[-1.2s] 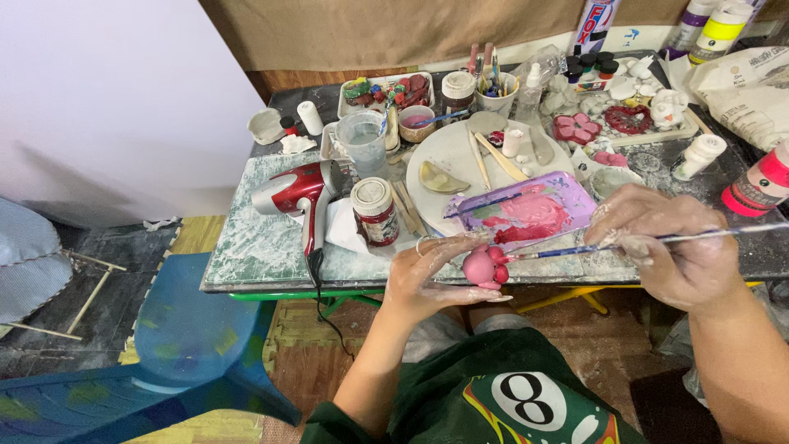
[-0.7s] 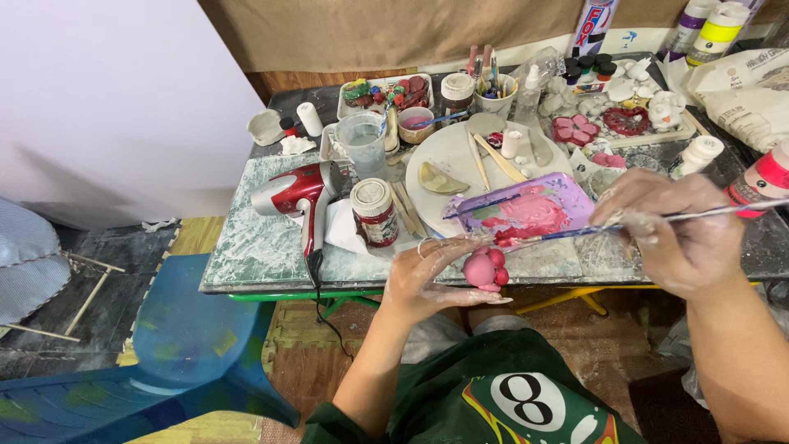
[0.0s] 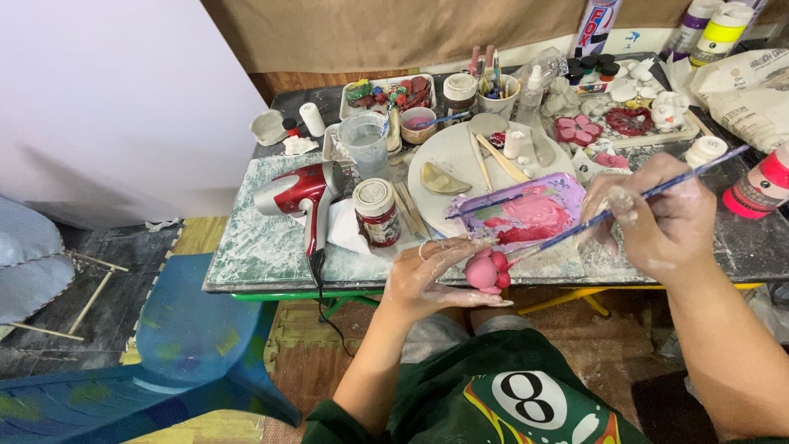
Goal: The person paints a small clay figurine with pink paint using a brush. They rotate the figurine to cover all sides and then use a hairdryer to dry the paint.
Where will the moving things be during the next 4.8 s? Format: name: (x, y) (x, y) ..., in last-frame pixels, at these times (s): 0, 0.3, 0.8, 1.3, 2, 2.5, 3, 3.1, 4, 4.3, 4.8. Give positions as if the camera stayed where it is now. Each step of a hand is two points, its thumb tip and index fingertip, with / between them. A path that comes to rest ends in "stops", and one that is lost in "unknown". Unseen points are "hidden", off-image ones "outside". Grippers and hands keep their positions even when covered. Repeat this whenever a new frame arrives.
pink and red clay figurine: (487, 271) (485, 263) (487, 261) (457, 239) (434, 223) (401, 220) (344, 198) (346, 206) (347, 234) (400, 219) (428, 227)
long blue paintbrush: (629, 203) (635, 218) (607, 219) (663, 156) (710, 246) (710, 246) (710, 246) (710, 246) (710, 246) (710, 246) hidden
red and silver hairdryer: (307, 191) (307, 191) (307, 191) (307, 191) (307, 191) (307, 191) (307, 191) (399, 168) (413, 91) (531, 130) (586, 143)
left hand: (495, 300)/(476, 245) (482, 292)/(479, 237) (486, 287)/(482, 234) (456, 264)/(456, 207) (447, 244)/(417, 194) (416, 234)/(381, 191) (361, 210)/(319, 177) (361, 216)/(321, 184) (365, 245)/(320, 208) (416, 235)/(375, 195) (441, 243)/(410, 204)
right hand: (624, 188)/(629, 198) (627, 216)/(629, 210) (577, 223)/(581, 216) (658, 143)/(665, 160) (625, 235)/(654, 213) (685, 249)/(710, 231) (399, 260)/(411, 216) (388, 239)/(420, 199) (481, 187)/(437, 175) (550, 203)/(547, 180) (581, 218)/(605, 206)

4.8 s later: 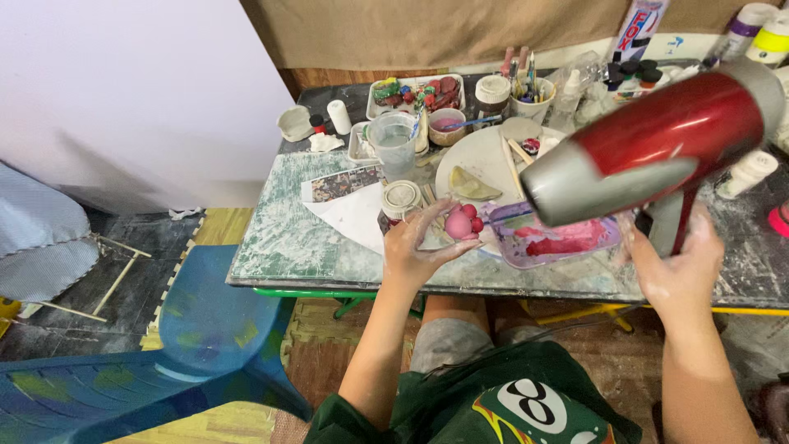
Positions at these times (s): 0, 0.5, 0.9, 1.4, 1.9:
red and silver hairdryer: (666, 142) (577, 180) (571, 183) (569, 186) (578, 179)
right hand: (626, 223)/(655, 212) (602, 231)/(642, 202) (600, 229)/(635, 203) (599, 229)/(631, 209) (604, 226)/(635, 203)

